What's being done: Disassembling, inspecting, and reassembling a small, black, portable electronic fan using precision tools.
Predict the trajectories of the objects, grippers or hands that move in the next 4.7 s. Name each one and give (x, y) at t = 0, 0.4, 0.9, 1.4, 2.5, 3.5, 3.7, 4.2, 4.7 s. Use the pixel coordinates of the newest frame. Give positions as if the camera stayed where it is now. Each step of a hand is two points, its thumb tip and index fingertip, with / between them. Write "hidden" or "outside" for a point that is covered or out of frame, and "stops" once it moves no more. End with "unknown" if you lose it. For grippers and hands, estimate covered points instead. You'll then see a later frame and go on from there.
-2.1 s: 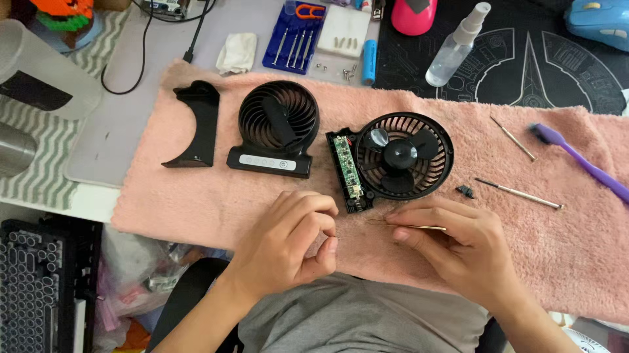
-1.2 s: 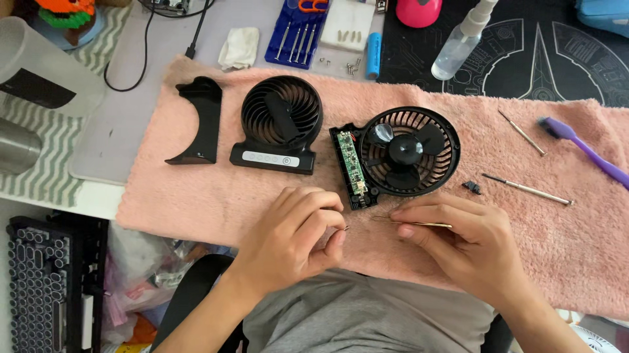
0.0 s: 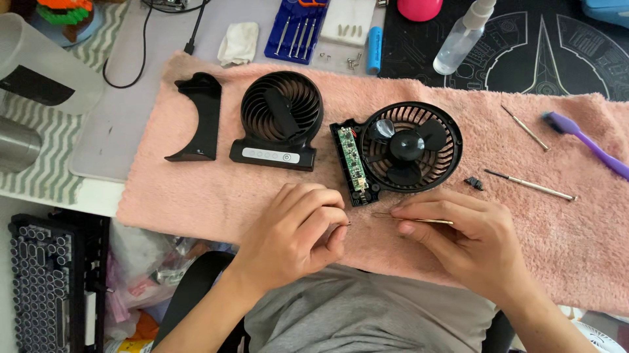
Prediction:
gold metal tweezers: (415, 219) (415, 219) (414, 219) (414, 220) (439, 232) (419, 237) (421, 235) (438, 215) (410, 205)
tiny metal spring: (348, 224) (348, 224) (348, 224) (349, 223) (357, 205) (366, 221) (366, 221) (361, 207) (356, 192)
left hand: (344, 223)/(340, 222) (345, 223)/(341, 222) (345, 223)/(341, 222) (346, 224)/(340, 222) (349, 205)/(354, 207) (359, 219)/(361, 220) (353, 215)/(357, 216) (341, 200)/(337, 199) (353, 203)/(337, 182)
right hand: (401, 227)/(399, 219) (401, 228)/(400, 220) (400, 228)/(399, 221) (402, 228)/(400, 222) (425, 241)/(421, 227) (413, 246)/(407, 237) (413, 242)/(409, 233) (422, 213)/(413, 207) (395, 211)/(392, 198)

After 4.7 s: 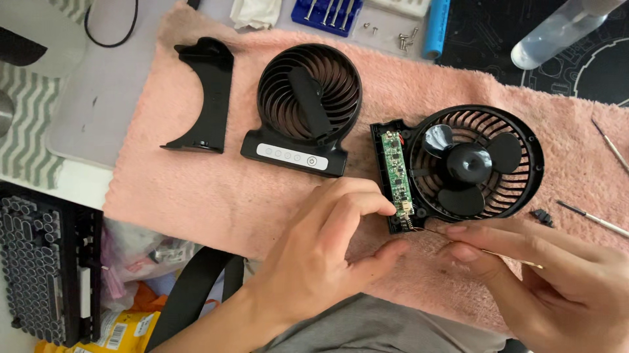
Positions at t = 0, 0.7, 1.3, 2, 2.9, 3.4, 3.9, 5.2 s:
gold metal tweezers: (479, 248) (487, 264) (494, 274) (495, 273) (457, 208) (462, 229) (451, 241) (470, 251)
tiny metal spring: (408, 224) (412, 221) (416, 218) (404, 231) (379, 223) (379, 223) (379, 223) hidden
left hand: (405, 241)/(387, 210) (405, 231)/(398, 206) (410, 229)/(412, 228) (392, 248)/(390, 240) (374, 233)/(373, 238) (368, 232)/(372, 234) (373, 234)/(373, 233) (381, 202)/(383, 198)
right hand: (455, 250)/(454, 235) (462, 262)/(460, 251) (471, 272)/(471, 264) (477, 270)/(475, 267) (445, 205)/(437, 206) (432, 236)/(430, 223) (435, 236)/(415, 227) (447, 254)/(445, 246)

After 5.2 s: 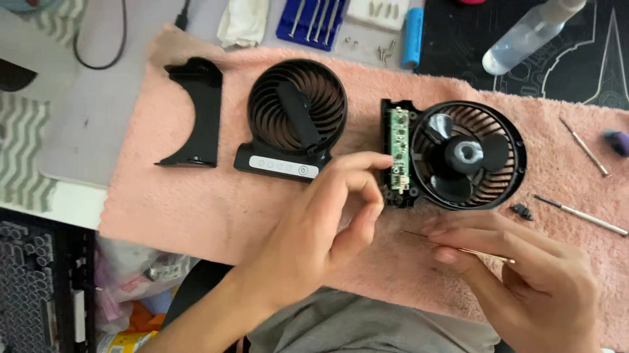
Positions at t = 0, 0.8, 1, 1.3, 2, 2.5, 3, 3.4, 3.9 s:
gold metal tweezers: (458, 248) (437, 244) (459, 254) (492, 215) (483, 191) (471, 189) (476, 192) (530, 233) (535, 265)
tiny metal spring: hidden (392, 214) (404, 220) (426, 205) (428, 212) (427, 213) (425, 211) (449, 224) (473, 230)
left hand: (373, 207)/(374, 203) (382, 187)/(377, 179) (400, 144)/(388, 141) (413, 118)/(406, 109) (420, 140)/(416, 134) (388, 208)/(386, 210) (400, 224)/(402, 220) (425, 237)/(423, 228) (444, 241)/(432, 234)
right hand: (437, 253)/(436, 245) (423, 254)/(404, 237) (439, 254)/(442, 242) (467, 218)/(465, 208) (463, 191)/(459, 192) (453, 192)/(446, 201) (455, 195)/(448, 202) (507, 241)/(497, 221) (506, 273)/(498, 252)

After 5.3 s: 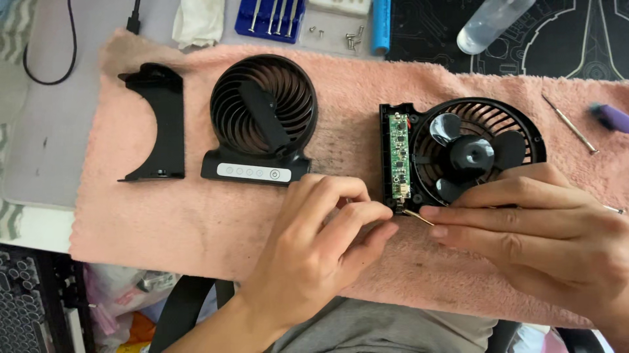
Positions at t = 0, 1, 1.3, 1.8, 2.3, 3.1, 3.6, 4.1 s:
gold metal tweezers: (452, 233) (458, 232) (465, 229) (470, 224) (473, 220) (471, 219) (464, 219) (467, 225)
left hand: (394, 224)/(385, 214) (402, 214)/(395, 210) (404, 211)/(397, 212) (401, 207)/(388, 173) (405, 206)/(379, 146) (395, 205)/(376, 143) (397, 203)/(397, 195) (401, 207)/(405, 198)
right hand: (481, 242)/(436, 226) (451, 235)/(433, 223) (447, 231)/(432, 213) (452, 238)/(441, 211) (455, 228)/(447, 202) (446, 221)/(442, 204) (438, 222)/(434, 205) (436, 224)/(432, 205)

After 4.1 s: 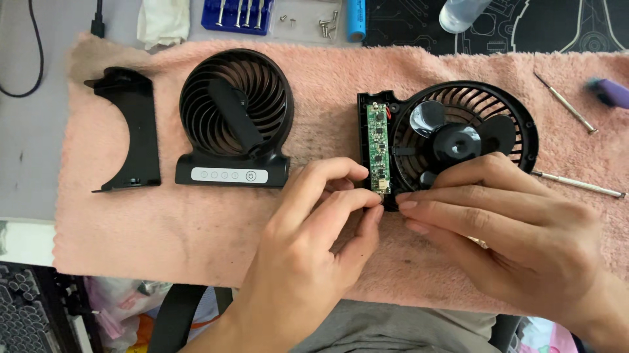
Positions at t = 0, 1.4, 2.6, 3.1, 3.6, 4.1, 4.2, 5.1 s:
black fan half with blades and circuit board: (448, 143) (458, 145) (459, 147) (462, 148) (463, 149) (464, 148) (462, 147) (457, 150)
gold metal tweezers: (444, 224) (455, 228) (460, 225) (464, 225) (466, 217) (468, 221) (464, 222) (448, 221)
left hand: (374, 208)/(377, 198) (372, 217)/(378, 209) (376, 223)/(386, 226) (376, 219)/(383, 221) (379, 221)/(384, 219) (378, 216)/(385, 218) (379, 216)/(381, 221) (376, 220)/(377, 221)
right hand: (412, 224)/(407, 204) (429, 228)/(418, 207) (447, 217)/(427, 219) (441, 226)/(425, 212) (442, 226)/(436, 202) (456, 227)/(429, 216) (458, 224)/(426, 216) (436, 213)/(419, 206)

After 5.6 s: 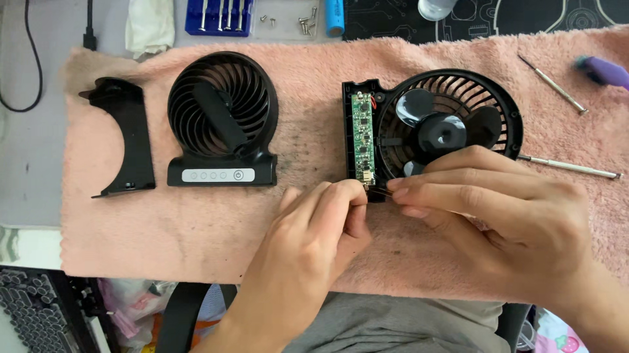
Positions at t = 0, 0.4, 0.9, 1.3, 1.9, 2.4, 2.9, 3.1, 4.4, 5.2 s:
black fan half with blades and circuit board: (432, 134) (432, 134) (433, 134) (432, 135) (428, 139) (425, 139) (417, 137) (417, 137) (373, 121) (345, 151)
gold metal tweezers: (429, 208) (428, 207) (422, 206) (418, 208) (417, 204) (408, 207) (434, 207) (475, 220) (539, 177) (539, 200)
tiny metal spring: hidden hidden hidden hidden hidden hidden (352, 190) (352, 190) (428, 190) (443, 165)
left hand: (356, 219)/(359, 220) (356, 217)/(357, 216) (354, 217)/(355, 213) (357, 215)/(355, 209) (352, 214)/(353, 209) (353, 213)/(352, 207) (341, 217)/(334, 173) (319, 190)/(319, 148) (362, 197)/(330, 148) (403, 229)/(336, 144)
right hand: (413, 199)/(402, 195) (407, 198)/(392, 191) (410, 199)/(391, 197) (415, 193)/(385, 199) (406, 198)/(394, 200) (408, 195)/(380, 204) (426, 210)/(419, 199) (456, 223)/(448, 209) (531, 178)/(521, 172) (519, 189)/(512, 188)

